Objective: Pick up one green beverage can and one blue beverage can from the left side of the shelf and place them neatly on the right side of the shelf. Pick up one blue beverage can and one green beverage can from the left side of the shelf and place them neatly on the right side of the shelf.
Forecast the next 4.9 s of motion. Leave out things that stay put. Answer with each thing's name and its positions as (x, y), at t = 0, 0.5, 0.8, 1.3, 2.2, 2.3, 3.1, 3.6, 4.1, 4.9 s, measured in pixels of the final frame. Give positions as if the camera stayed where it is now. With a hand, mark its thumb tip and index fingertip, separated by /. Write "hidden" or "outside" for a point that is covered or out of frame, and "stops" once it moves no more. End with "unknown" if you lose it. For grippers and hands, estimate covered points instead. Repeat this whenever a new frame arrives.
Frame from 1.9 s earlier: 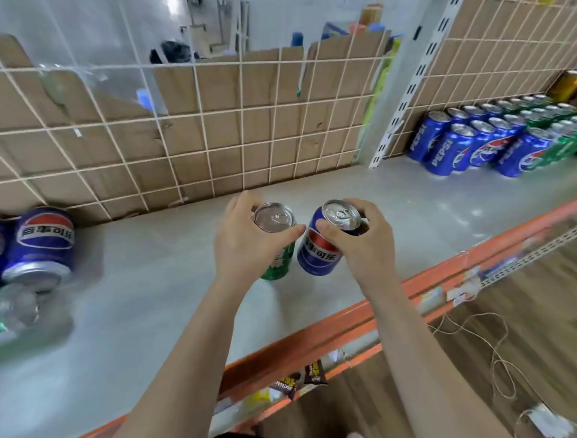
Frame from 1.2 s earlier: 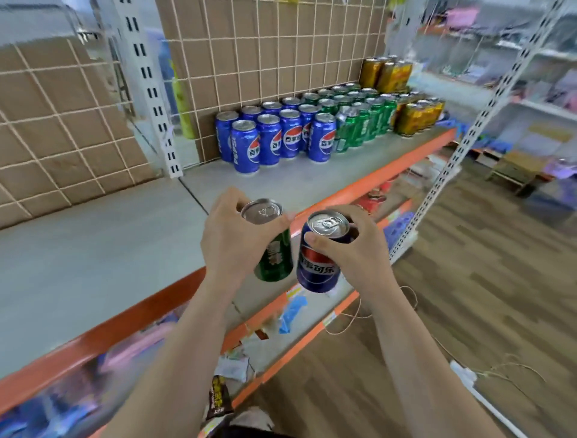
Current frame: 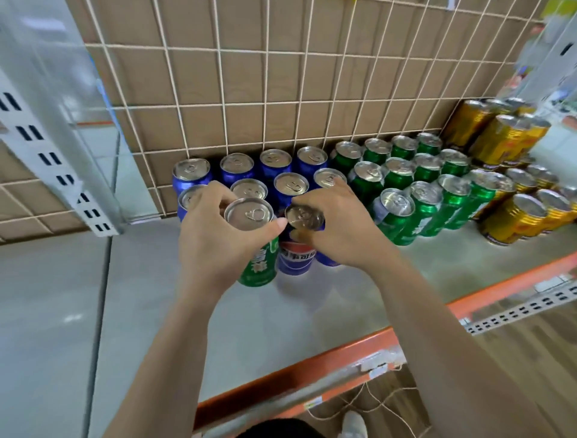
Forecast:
green soda can: (256, 246) (371, 260) (425, 255) (419, 252) (399, 257) stops
blue Pepsi can: (298, 242) (394, 249) stops
left hand: (285, 220)/(239, 212) (406, 225)/(349, 223) (457, 224)/(403, 219) (443, 232)/(406, 219) (380, 284)/(334, 253) (361, 306)/(307, 282) unknown
right hand: (290, 233)/(293, 210) (376, 209)/(365, 185) (441, 216)/(433, 200) (451, 220)/(442, 205) (418, 264)/(405, 231) (404, 284)/(391, 247) unknown

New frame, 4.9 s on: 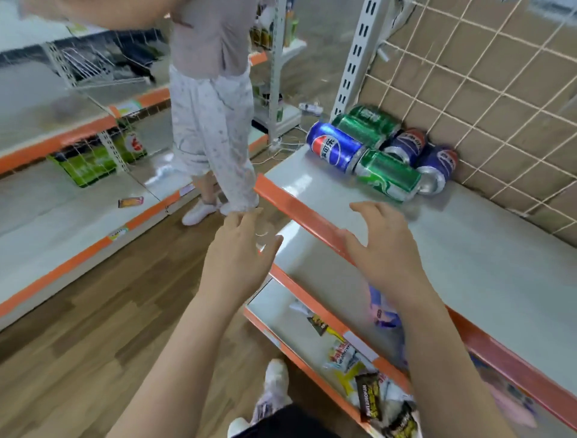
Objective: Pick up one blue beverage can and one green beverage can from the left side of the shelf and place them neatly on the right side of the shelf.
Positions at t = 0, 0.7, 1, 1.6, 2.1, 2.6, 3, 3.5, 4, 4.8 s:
blue Pepsi can: (334, 147) (335, 144) (338, 151) (343, 144) (417, 198) outside outside outside outside outside
green soda can: (388, 175) (381, 169) (385, 179) (394, 187) (518, 298) outside outside outside outside outside
left hand: (277, 233)/(264, 204) (324, 141)/(318, 126) (334, 141)/(332, 121) (346, 132)/(348, 112) (454, 192)/(454, 169) outside unknown
right hand: (342, 230)/(350, 206) (357, 168)/(373, 147) (360, 180)/(374, 153) (398, 160)/(425, 156) (557, 276)/outside outside unknown

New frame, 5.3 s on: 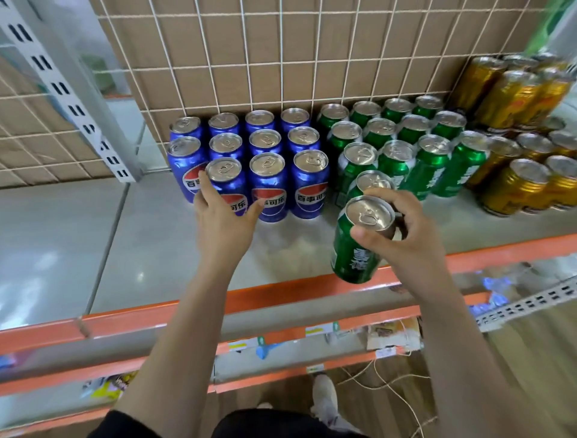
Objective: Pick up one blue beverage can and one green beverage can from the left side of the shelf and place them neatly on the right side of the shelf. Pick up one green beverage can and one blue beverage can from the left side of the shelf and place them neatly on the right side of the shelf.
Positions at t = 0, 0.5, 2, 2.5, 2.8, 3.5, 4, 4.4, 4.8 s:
green soda can: (362, 240) (449, 221) (401, 207) stops
left hand: (260, 200)/(203, 169) (318, 217)/(285, 192) (297, 262)/(262, 237) outside outside outside outside outside outside
right hand: (353, 230)/(362, 194) (441, 213)/(435, 183) (376, 241)/(379, 201) (234, 302)/(222, 273) (110, 383)/(81, 357) outside outside outside outside

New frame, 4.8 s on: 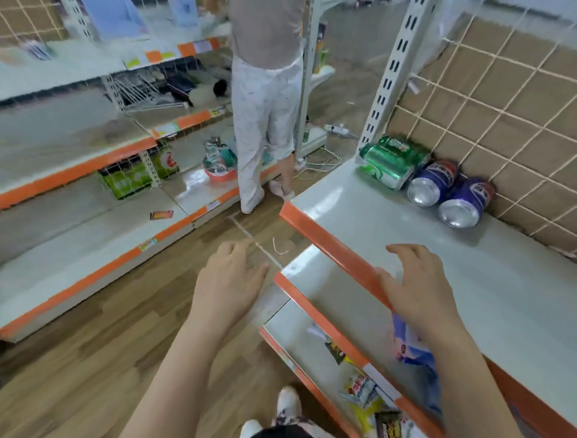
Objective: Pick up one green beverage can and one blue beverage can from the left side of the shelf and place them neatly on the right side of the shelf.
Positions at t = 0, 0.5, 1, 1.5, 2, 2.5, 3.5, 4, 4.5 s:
green soda can: (385, 166) (385, 166) (385, 166) (383, 171) (391, 165) (386, 160) outside outside hidden
blue Pepsi can: (466, 202) (466, 202) (466, 202) (462, 208) (465, 210) (444, 234) outside hidden hidden
left hand: (265, 256)/(253, 231) (335, 178)/(326, 159) (380, 161)/(370, 145) (378, 142)/(370, 148) (397, 136)/(381, 158) (408, 143)/(387, 128) outside unknown
right hand: (379, 265)/(385, 243) (425, 207)/(434, 194) (459, 203)/(483, 198) (457, 180)/(487, 191) (454, 191)/(485, 188) (440, 208)/(479, 214) outside unknown

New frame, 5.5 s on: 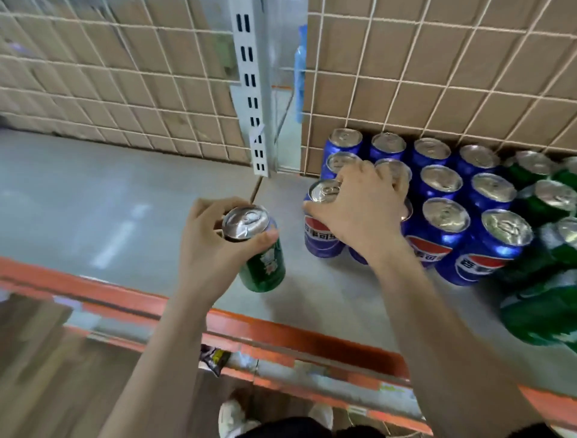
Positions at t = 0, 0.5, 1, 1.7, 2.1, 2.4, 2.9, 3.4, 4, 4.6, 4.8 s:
green soda can: (256, 250) (240, 316) (369, 392) outside outside outside outside outside hidden hidden hidden
left hand: (279, 232)/(259, 205) (271, 282)/(250, 238) (388, 347)/(366, 277) outside outside outside outside/(546, 293) (410, 361)/(369, 311) outside outside outside
right hand: (304, 199)/(340, 169) (321, 216)/(350, 173) (381, 378)/(379, 308) outside outside outside outside (541, 352)/outside outside/(87, 378) outside outside

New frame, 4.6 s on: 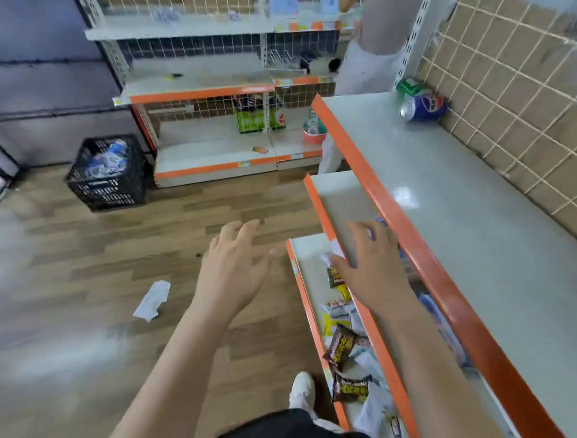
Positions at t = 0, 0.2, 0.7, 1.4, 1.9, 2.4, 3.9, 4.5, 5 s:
green soda can: (413, 89) (413, 89) (413, 89) (413, 89) (413, 89) (413, 89) (402, 81) (404, 90) (433, 132)
blue Pepsi can: (424, 107) (424, 107) (424, 107) (424, 107) (424, 107) (424, 107) (410, 104) (406, 104) (432, 162)
left hand: (272, 247)/(255, 215) (274, 197)/(257, 172) (279, 136)/(272, 120) (332, 102)/(336, 92) (366, 89)/(369, 79) (400, 81)/(405, 69) (410, 74)/(416, 67) (411, 81)/(423, 78) (439, 122)/(468, 118)
right hand: (331, 257)/(348, 228) (327, 203)/(338, 174) (329, 149)/(341, 134) (362, 132)/(380, 124) (393, 113)/(413, 107) (416, 95)/(436, 99) (403, 88)/(429, 91) (408, 83)/(428, 93) (435, 137)/(468, 144)

